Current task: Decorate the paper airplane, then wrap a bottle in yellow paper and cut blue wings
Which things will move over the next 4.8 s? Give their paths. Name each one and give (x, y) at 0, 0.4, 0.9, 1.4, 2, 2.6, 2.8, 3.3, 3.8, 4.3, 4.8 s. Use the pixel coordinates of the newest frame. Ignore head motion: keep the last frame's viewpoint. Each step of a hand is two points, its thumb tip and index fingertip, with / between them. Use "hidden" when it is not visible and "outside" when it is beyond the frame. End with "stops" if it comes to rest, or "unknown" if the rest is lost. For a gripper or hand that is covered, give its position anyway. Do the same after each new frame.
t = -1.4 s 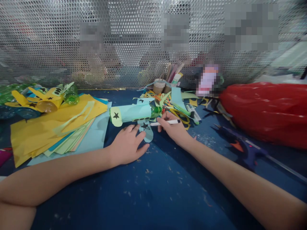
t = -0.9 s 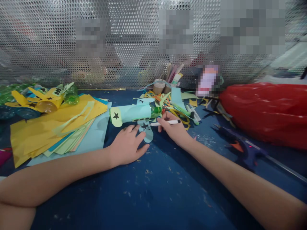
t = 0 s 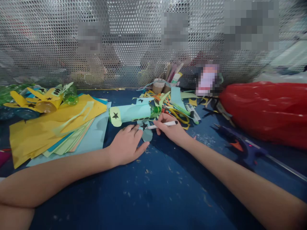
left hand: (148, 142)/(141, 133) (148, 143)/(141, 133) (148, 143)/(141, 133) (148, 143)/(141, 133) (147, 143)/(146, 133) stops

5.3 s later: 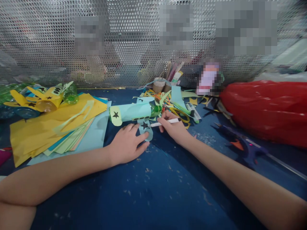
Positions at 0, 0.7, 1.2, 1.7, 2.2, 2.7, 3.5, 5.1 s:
light blue paper and bottle airplane: (137, 111) (137, 111) (137, 111) (136, 111) (137, 111) (137, 111) (137, 111) (130, 107)
white marker with black tip: (165, 122) (166, 123) (166, 122) (165, 122) (165, 122) (166, 123) (166, 122) (174, 115)
left hand: (147, 142)/(147, 134) (147, 142)/(147, 134) (147, 142)/(147, 134) (147, 142)/(147, 134) (147, 142)/(147, 134) (147, 142)/(147, 134) (148, 142)/(147, 134) (145, 132)/(145, 122)
right hand: (157, 119)/(164, 122) (159, 119)/(164, 123) (159, 119)/(164, 123) (158, 119)/(164, 123) (157, 120)/(163, 123) (159, 120)/(165, 123) (160, 120)/(166, 123) (182, 100)/(172, 114)

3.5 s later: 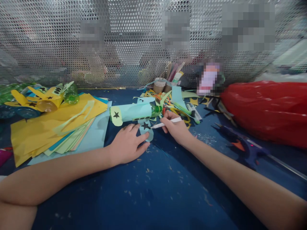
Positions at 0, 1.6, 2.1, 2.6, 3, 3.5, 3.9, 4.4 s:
light blue paper and bottle airplane: (137, 111) (131, 107) (133, 107) (136, 107) (139, 107) (151, 114) stops
white marker with black tip: (167, 123) (174, 115) (179, 115) (179, 110) (184, 105) (159, 131) stops
left hand: (148, 142)/(148, 134) (146, 133)/(146, 122) (109, 97)/(114, 96) unknown
right hand: (161, 120)/(166, 123) (183, 100)/(173, 114) (186, 100)/(174, 113) (175, 102)/(176, 106) (181, 98)/(182, 101) (152, 129)/(153, 125) (149, 129)/(152, 131) (147, 130)/(150, 131)

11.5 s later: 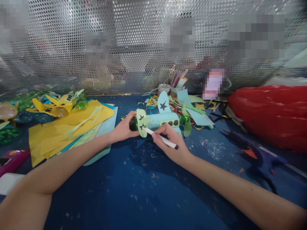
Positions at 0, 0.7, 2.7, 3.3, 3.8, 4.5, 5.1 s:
white marker with black tip: (161, 138) (162, 138) (156, 199) (162, 144) (160, 142) (160, 142) (164, 140)
right hand: (153, 135)/(158, 138) (153, 134)/(158, 138) (167, 221)/(161, 221) (156, 141)/(156, 141) (155, 139)/(155, 140) (155, 138)/(155, 139) (158, 138)/(158, 138)

